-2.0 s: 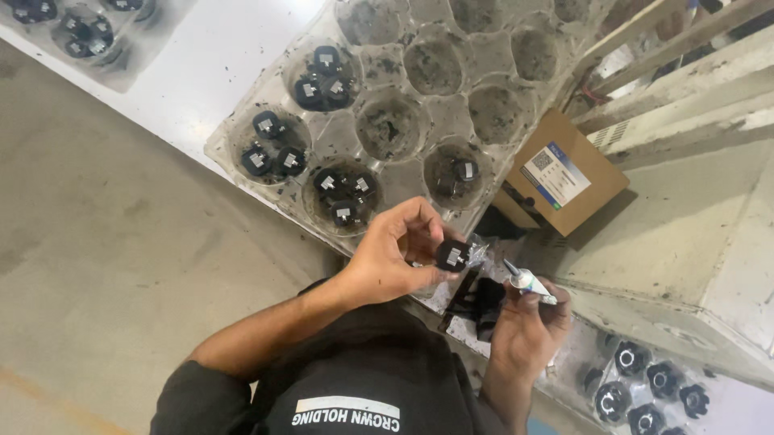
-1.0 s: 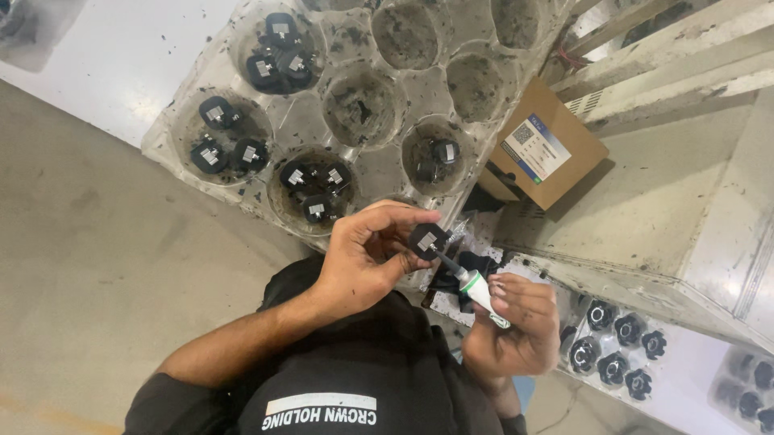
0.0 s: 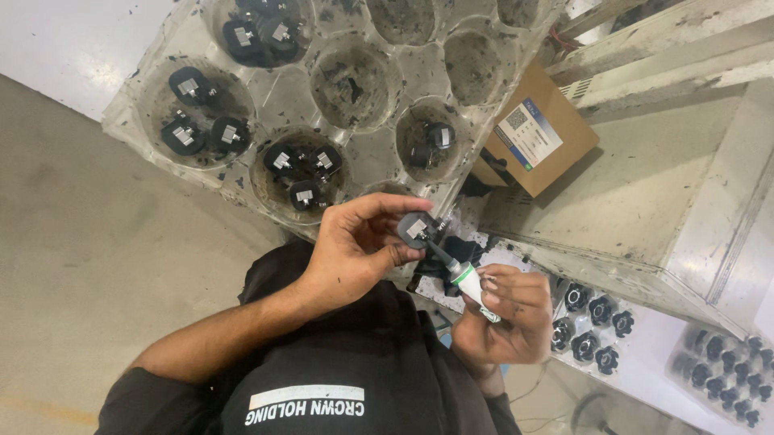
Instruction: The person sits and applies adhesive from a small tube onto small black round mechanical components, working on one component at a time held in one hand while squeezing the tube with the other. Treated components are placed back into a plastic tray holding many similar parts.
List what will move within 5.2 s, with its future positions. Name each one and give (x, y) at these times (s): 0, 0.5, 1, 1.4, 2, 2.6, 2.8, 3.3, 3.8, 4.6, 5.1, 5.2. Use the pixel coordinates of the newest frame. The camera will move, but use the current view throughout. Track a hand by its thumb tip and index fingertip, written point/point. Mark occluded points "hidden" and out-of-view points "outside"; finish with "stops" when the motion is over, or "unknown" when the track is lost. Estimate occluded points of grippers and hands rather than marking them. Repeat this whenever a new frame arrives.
white and green adhesive tube: (469, 284) (486, 293) (467, 285) (471, 287) (539, 294) (524, 283) (521, 275) (528, 266) (539, 264) (417, 257) (400, 264) (397, 265)
small black labeled coil: (417, 230) (428, 248) (420, 251) (412, 253) (410, 194) (406, 208) (403, 207) (397, 205) stops
small black labeled coil: (441, 137) (441, 137) (441, 137) (441, 137) (441, 137) (441, 137) (441, 137) (447, 136) (456, 151) (370, 220) (358, 218) (357, 219)
left hand: (412, 251)/(425, 208) (418, 271)/(436, 232) (404, 269)/(424, 235) (395, 268)/(426, 242) (404, 202)/(436, 188) (411, 182)/(406, 181) (407, 184)/(401, 184) (474, 145)/(483, 123) (462, 161)/(475, 132) (339, 228)/(366, 192) (337, 229)/(352, 187) (336, 231)/(352, 189)
right hand: (470, 278)/(490, 293) (488, 295)/(510, 305) (472, 283)/(493, 301) (475, 284)/(495, 299) (545, 300)/(565, 310) (527, 288)/(545, 295) (529, 283)/(549, 282) (539, 279)/(553, 272) (545, 273)/(558, 279) (418, 259)/(447, 278) (413, 264)/(422, 281) (410, 264)/(422, 283)

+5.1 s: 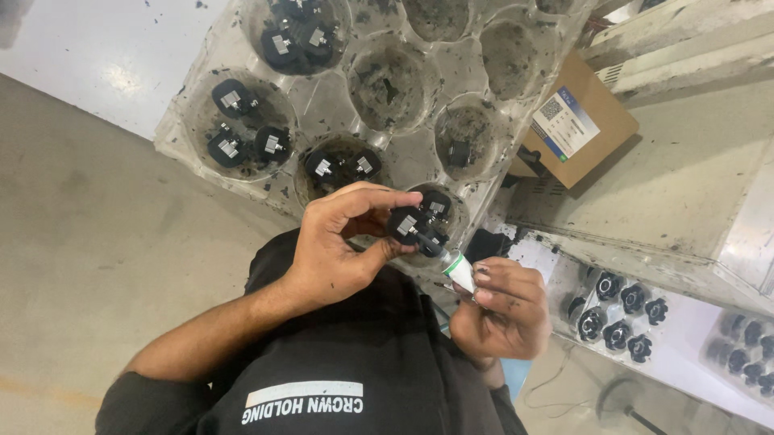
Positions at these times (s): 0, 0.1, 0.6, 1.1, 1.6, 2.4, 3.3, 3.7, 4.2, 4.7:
white and green adhesive tube: (461, 273) (459, 275) (452, 278) (463, 285) (452, 278) (543, 294) (618, 323) (609, 300) (573, 299) (506, 292)
small black labeled coil: (408, 225) (407, 226) (405, 227) (414, 243) (415, 245) (421, 221) (486, 148) stops
small black labeled coil: (458, 153) (458, 153) (458, 153) (458, 153) (458, 153) (458, 153) (465, 151) (468, 150) (426, 226) (441, 235)
left hand: (398, 241)/(416, 200) (397, 243)/(416, 202) (385, 249)/(405, 208) (399, 270)/(410, 226) (395, 267)/(412, 228) (431, 235)/(437, 189) (502, 179)/(519, 146) (496, 170)/(531, 135) (466, 257)/(476, 207) (450, 257)/(470, 215)
right hand: (473, 273)/(487, 291) (470, 273)/(487, 293) (459, 276)/(480, 296) (464, 285)/(491, 307) (451, 276)/(479, 301) (547, 300)/(573, 316) (625, 330)/(644, 346) (612, 311)/(636, 306) (573, 305)/(592, 307) (498, 287)/(531, 304)

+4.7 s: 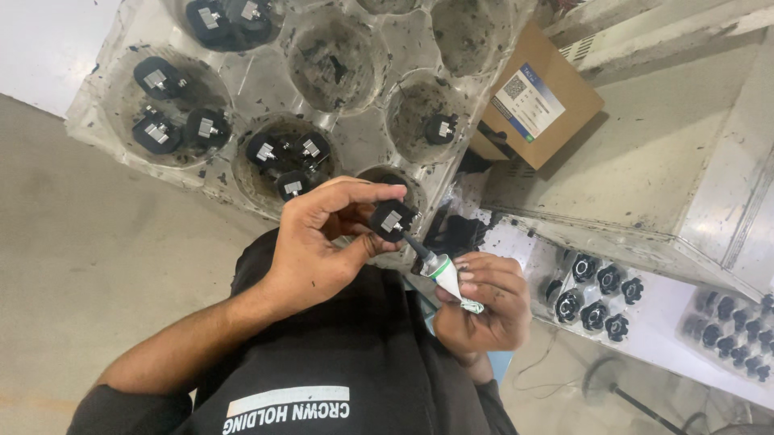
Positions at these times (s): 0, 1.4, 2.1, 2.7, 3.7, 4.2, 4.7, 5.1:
white and green adhesive tube: (444, 274) (439, 304) (413, 267) (519, 293) (645, 351) (659, 363) (661, 430) outside
small black labeled coil: (392, 220) (376, 244) (374, 240) (391, 178) (439, 110) hidden hidden hidden
left hand: (385, 240)/(400, 193) (366, 263)/(380, 221) (354, 251)/(379, 220) (383, 200)/(394, 158) (452, 146)/(461, 113) unknown
right hand: (437, 270)/(468, 286) (434, 306)/(462, 315) (413, 263)/(437, 279) (527, 305)/(547, 312) (649, 355)/(661, 364) (659, 369)/(676, 376) (663, 434)/outside outside

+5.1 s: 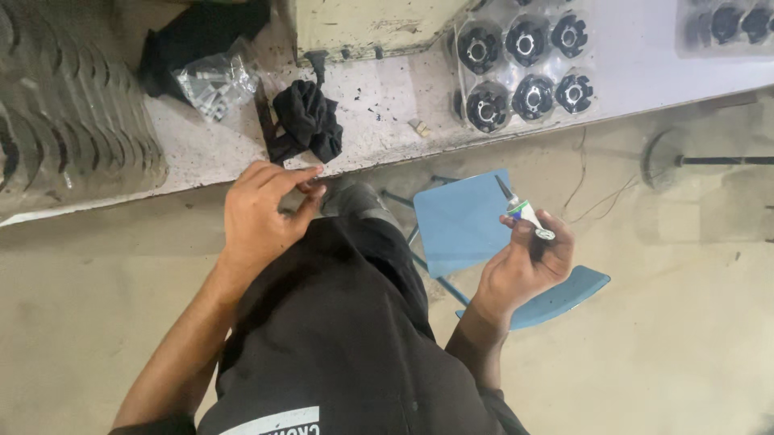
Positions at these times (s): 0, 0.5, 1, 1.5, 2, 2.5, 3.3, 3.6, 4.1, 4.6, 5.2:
white and green adhesive tube: (525, 215) (661, 13) outside (595, 17) (586, 119) (600, 122) (585, 131) (580, 134) stops
round black stator with metal hub: (487, 106) (487, 106) (487, 106) (487, 106) (490, 111) (511, 119) (537, 119) (539, 122) (539, 124) (528, 129) (521, 132)
left hand: (318, 188)/(317, 168) (478, 84)/(478, 62) (518, 3)/outside (491, 49)/(483, 45) (527, 117)/(524, 110) (568, 136)/(553, 127) (570, 115)/(572, 101) (579, 119)/(577, 106) (572, 123)/(570, 111) (547, 128)/(547, 112) (530, 129)/(539, 113)
right hand: (526, 218)/(542, 215) (664, 17)/(676, 14) outside (599, 17)/(604, 16) (583, 120)/(598, 117) (600, 125)/(613, 122) (581, 131)/(598, 129) (578, 133)/(594, 132) (579, 136)/(591, 137) (574, 140)/(591, 139) (576, 133)/(590, 135)

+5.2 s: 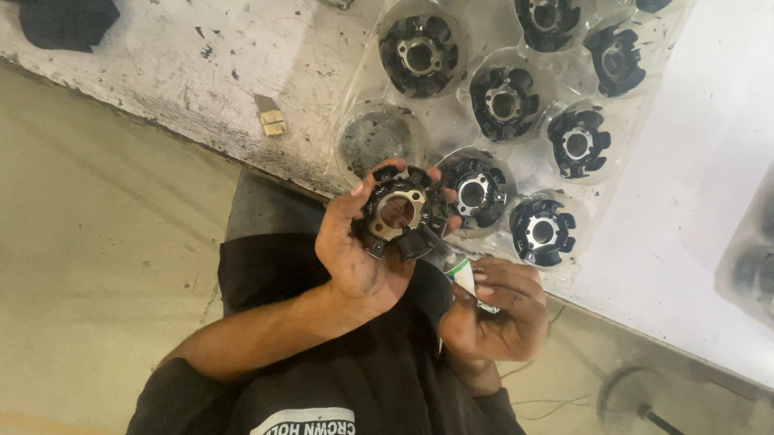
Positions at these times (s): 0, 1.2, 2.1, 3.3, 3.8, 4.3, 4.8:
white and green adhesive tube: (463, 277) (508, 252) (577, 242) (441, 281) (443, 277) (459, 271) (461, 274)
round black stator with metal hub: (398, 213) (395, 175) (380, 150) stops
round black stator with metal hub: (418, 56) (418, 56) (439, 133) (391, 218) (399, 200) (390, 203) (395, 208)
left hand: (357, 184)/(401, 166) (431, 131)/(431, 117) (475, 181)/(460, 135) (385, 227)/(417, 193) (376, 198)/(410, 177) (342, 173)/(386, 147) (357, 177)/(399, 158)
right hand: (466, 269)/(489, 292) (505, 263)/(547, 254) (580, 251)/(595, 248) (451, 285)/(467, 294) (453, 277)/(465, 289) (455, 266)/(482, 283) (460, 267)/(488, 285)

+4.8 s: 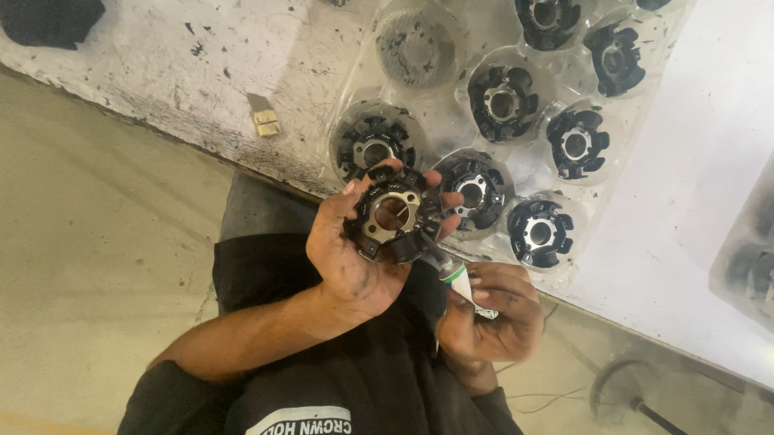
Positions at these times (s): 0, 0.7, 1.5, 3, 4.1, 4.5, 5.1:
white and green adhesive tube: (460, 283) (499, 298) (556, 307) (469, 312) (491, 328) (461, 325) (453, 311)
round black stator with metal hub: (392, 214) (388, 160) (435, 41) (421, 54) stops
round black stator with metal hub: (503, 103) (503, 103) (503, 103) (408, 221) (404, 210) (408, 246) (413, 238)
left hand: (352, 185)/(396, 165) (337, 113)/(405, 112) (509, 92)/(506, 81) (383, 191)/(433, 182) (372, 196)/(428, 163) (416, 284)/(445, 221) (408, 262)/(434, 218)
right hand: (458, 275)/(487, 294) (495, 296)/(524, 309) (570, 319)/(574, 309) (458, 306)/(489, 325) (485, 317)/(513, 337) (467, 321)/(485, 333) (454, 304)/(468, 319)

